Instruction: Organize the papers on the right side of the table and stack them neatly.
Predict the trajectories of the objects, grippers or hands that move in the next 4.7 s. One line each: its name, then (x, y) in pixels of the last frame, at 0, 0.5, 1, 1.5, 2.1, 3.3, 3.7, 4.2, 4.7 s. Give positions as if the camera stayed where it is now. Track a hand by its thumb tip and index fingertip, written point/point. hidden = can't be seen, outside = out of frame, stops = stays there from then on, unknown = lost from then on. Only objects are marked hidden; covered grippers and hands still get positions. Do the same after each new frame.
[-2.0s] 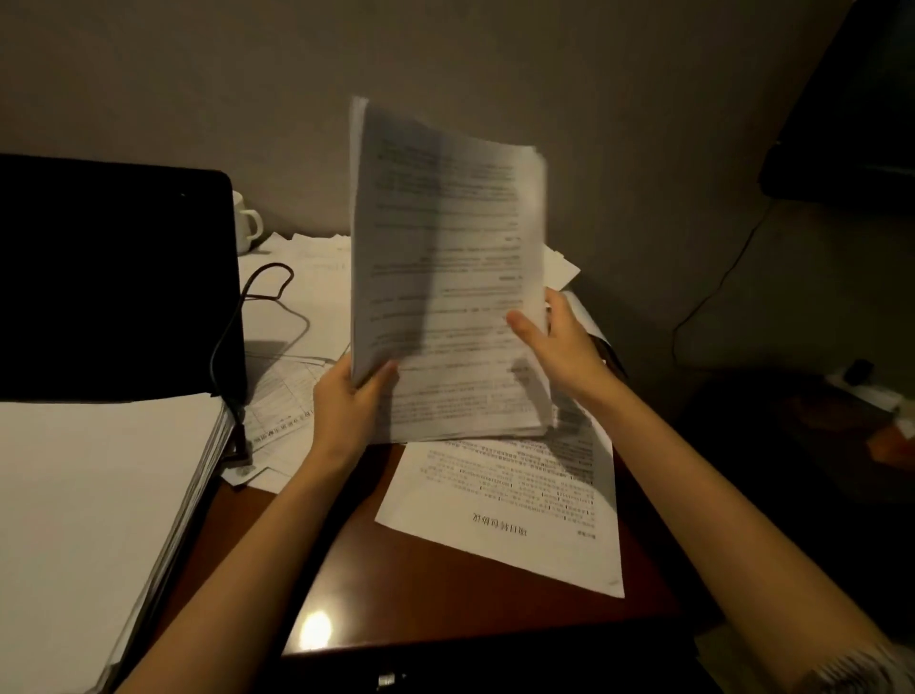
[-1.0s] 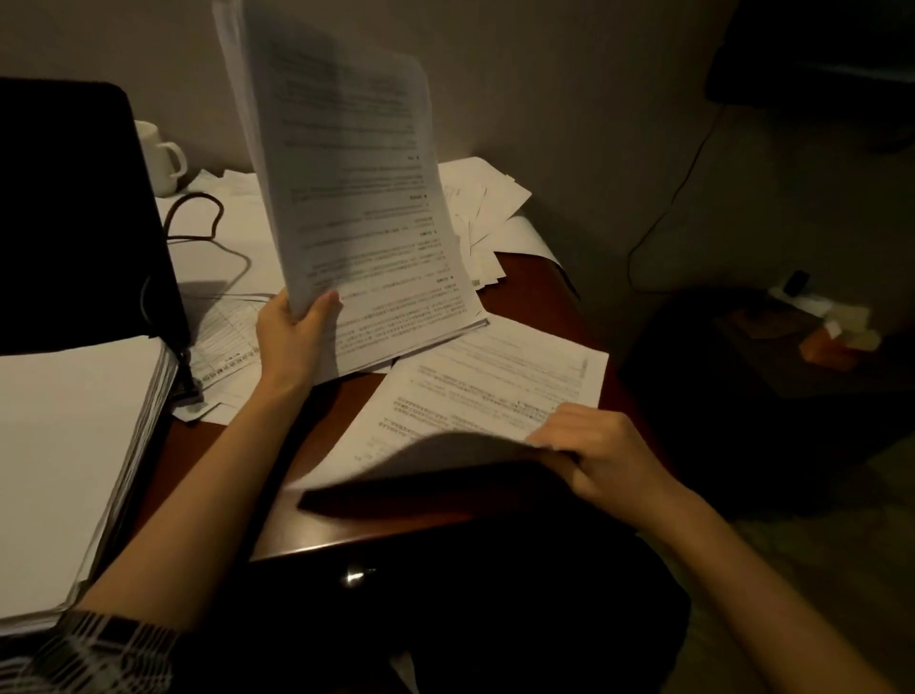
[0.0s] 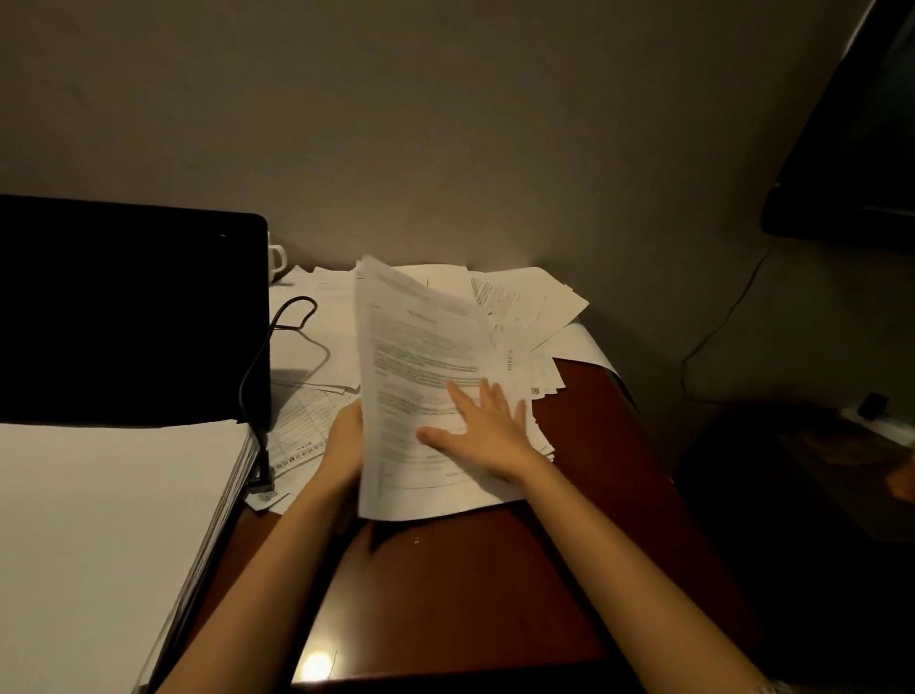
thick stack of printed papers: (436, 401) (450, 397) (475, 311) (487, 350) (488, 382) (479, 403) (445, 336) (390, 354) (386, 353)
printed agreement sheet: (436, 393) (450, 395) (480, 318) (488, 355) (486, 383) hidden hidden hidden hidden
curled printed sheet: (579, 348) (579, 348) (579, 348) (586, 343) (628, 298) (480, 399) (446, 336) (390, 352) (385, 351)
left hand: (384, 402)/(396, 412) (406, 431)/(410, 391) (423, 392)/(423, 384) (447, 388)/(457, 387) (435, 401)/(441, 381) (444, 415)/(449, 386) (409, 374)/(405, 345) (353, 375)/(345, 350) (362, 378)/(350, 349)
right hand: (416, 430)/(449, 379) (424, 416)/(449, 370) (543, 332)/(529, 332) (605, 356)/(597, 388) (623, 323)/(604, 339) (549, 463)/(530, 420) (584, 397)/(582, 361) (500, 319)/(510, 303) (459, 310)/(483, 304)

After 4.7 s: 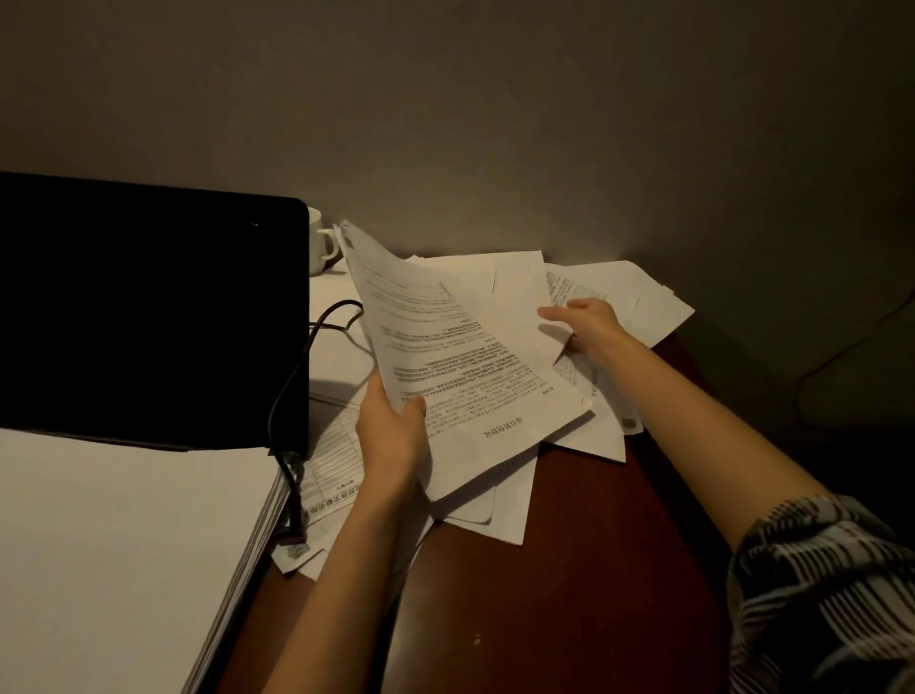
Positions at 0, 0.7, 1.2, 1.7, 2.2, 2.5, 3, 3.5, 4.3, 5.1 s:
thick stack of printed papers: (446, 369) (463, 353) (479, 385) (478, 387) (478, 383) (480, 391) (476, 382) (481, 388) (487, 380) (499, 398)
curled printed sheet: (446, 369) (463, 353) hidden hidden hidden hidden hidden hidden hidden hidden
blank white sheet: (508, 326) (558, 253) (479, 383) (478, 387) (478, 383) (480, 390) hidden hidden hidden hidden
text sheet with blank back: (579, 379) (579, 379) (579, 379) (582, 360) (580, 342) (610, 249) (484, 382) (481, 388) (487, 380) hidden
few printed agreement pages: (493, 276) (493, 276) (493, 276) (493, 276) (493, 276) (493, 276) (493, 276) (492, 280) (556, 224) (548, 410)
left hand: (416, 399)/(404, 362) (429, 392)/(418, 357) (395, 357)/(441, 367) (441, 421)/(425, 377) (438, 420)/(424, 378) (442, 426)/(427, 378) (441, 402)/(436, 390) (435, 416)/(416, 384) (436, 419)/(421, 387) (413, 411)/(421, 406)
right hand: (535, 314)/(562, 306) (660, 239)/(644, 247) (505, 452)/(488, 424) (610, 357)/(621, 368) (585, 361)/(594, 354) (701, 225)/(687, 234) (490, 465)/(472, 426) (543, 302)/(551, 302) (644, 209)/(632, 234) (577, 489)/(560, 474)

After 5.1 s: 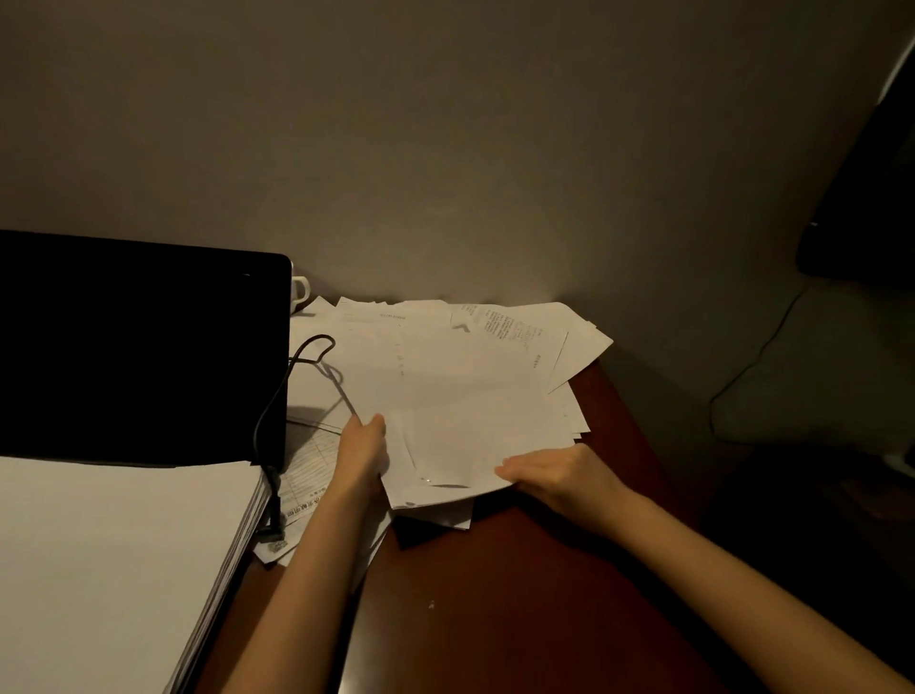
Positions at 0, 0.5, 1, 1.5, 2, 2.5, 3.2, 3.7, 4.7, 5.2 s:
thick stack of printed papers: (450, 415) (451, 417) (449, 421) (452, 422) (440, 436) (429, 420) (419, 413) (448, 412) (598, 405) (590, 393)
few printed agreement pages: (479, 408) (483, 397) (479, 411) (477, 409) (501, 312) (495, 443) (515, 459) (477, 474) (617, 423) (604, 399)
left hand: (377, 428)/(383, 425) (383, 425)/(392, 420) (397, 395)/(387, 405) (395, 426)/(401, 420) (383, 386)/(386, 405) (359, 377)/(412, 384) (409, 394)/(408, 405) (417, 434)/(401, 403) (547, 385)/(510, 337) (527, 439)/(523, 423)
right hand: (513, 482)/(501, 473) (548, 447)/(537, 444) (533, 463)/(533, 468) (539, 430)/(549, 443) (587, 384)/(584, 374) (601, 422)/(570, 431) (537, 349)/(513, 354) (584, 408)/(589, 408) (667, 381)/(668, 372) (645, 452)/(642, 443)

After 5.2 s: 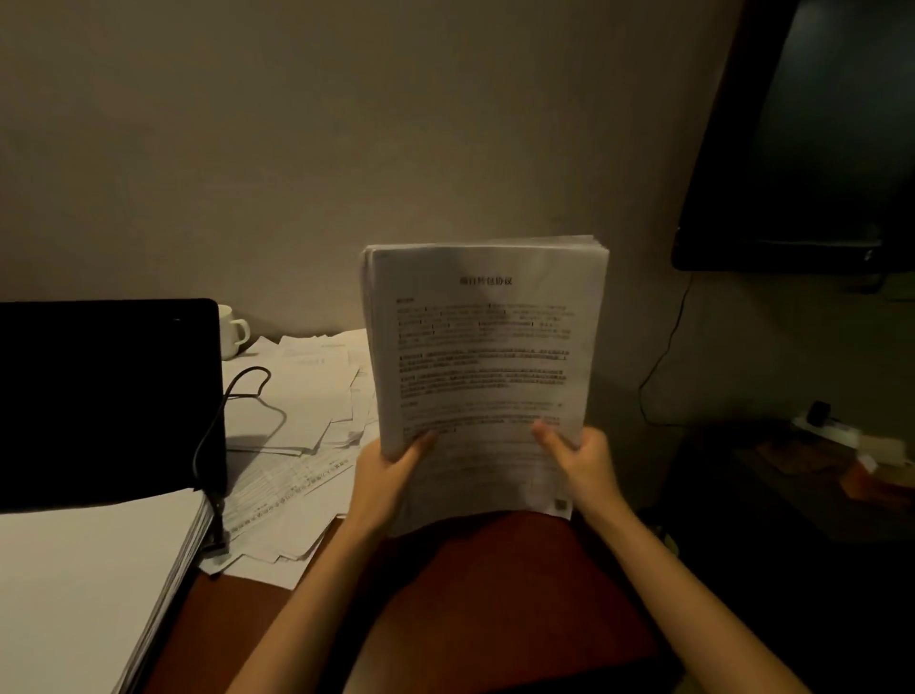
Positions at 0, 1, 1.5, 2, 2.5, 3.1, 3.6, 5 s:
thick stack of printed papers: (482, 384) (65, 440) (9, 626) (11, 629) outside outside outside outside
few printed agreement pages: (482, 384) (52, 447) outside outside outside outside outside outside
left hand: (433, 429)/(430, 416) (11, 585)/outside outside outside outside outside (148, 532)/(173, 497) (231, 440)/(215, 423)
right hand: (536, 427)/(533, 421) (250, 485)/(237, 480) (166, 555)/(165, 557) (161, 590)/(166, 584) (137, 609)/(175, 564) (117, 630)/(160, 536) (262, 545)/(238, 536) (354, 457)/(344, 436)

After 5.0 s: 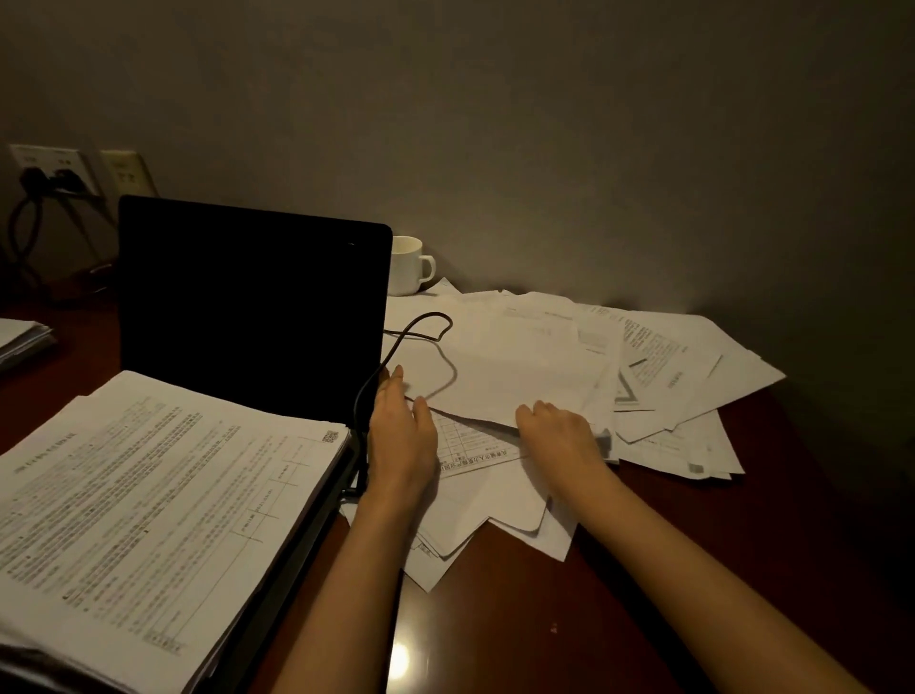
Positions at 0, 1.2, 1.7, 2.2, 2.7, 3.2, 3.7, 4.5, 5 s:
bundle of blank-backed papers: (508, 365) (563, 435) (569, 425) (649, 380) (748, 284) (655, 331) (795, 430) (812, 404) (794, 385)
thin sheaf of printed pages: hidden (791, 653) (791, 653) (791, 653) (791, 653) (791, 653) (791, 653) (842, 666) (782, 540)
left hand: (416, 393)/(402, 369) (508, 414)/(487, 406) (492, 389)/(501, 379) (530, 362)/(543, 342) (581, 381)/(582, 358) (557, 389)/(563, 386) (579, 461)/(518, 416) (579, 474)/(568, 470) (543, 434)/(545, 407)
right hand: (535, 444)/(527, 416) (649, 455)/(679, 435) (661, 472)/(688, 448) (723, 412)/(740, 387) (828, 385)/(836, 355) (733, 414)/(725, 393) (794, 486)/(790, 479) (788, 470)/(772, 464) (784, 460)/(763, 446)

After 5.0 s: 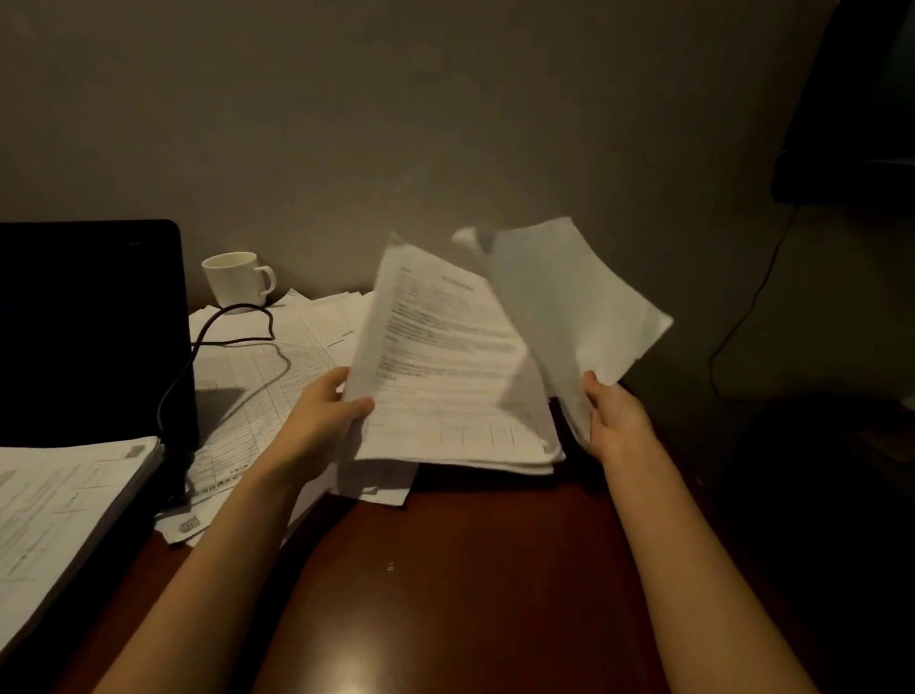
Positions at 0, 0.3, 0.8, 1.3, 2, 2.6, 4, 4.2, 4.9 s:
bundle of blank-backed papers: (572, 308) (503, 336) (479, 290) (457, 277) (494, 375) (491, 325) (477, 384) (491, 381) (516, 388)
thin sheaf of printed pages: (446, 365) (380, 310) hidden hidden hidden hidden hidden hidden hidden
table form with red stamp: (250, 408) (250, 408) (250, 408) (250, 408) (250, 408) (222, 407) (452, 383) (480, 380) (522, 402)
white sheet with faint text: hidden hidden hidden hidden hidden (355, 425) (355, 425) (308, 415) (460, 322)
left hand: (375, 398)/(375, 373) (344, 368)/(351, 345) (368, 347)/(381, 351) (394, 365)/(357, 331) (389, 425)/(320, 368) (287, 383)/(307, 353) (407, 396)/(397, 392) (364, 410)/(356, 398) (418, 425)/(456, 406)
right hand: (579, 372)/(569, 367) (563, 357)/(552, 340) (559, 336)/(544, 326) (545, 326)/(544, 332) (553, 392)/(552, 380) (545, 368)/(541, 353) (533, 402)/(519, 390) (548, 400)/(536, 385) (556, 399)/(538, 376)

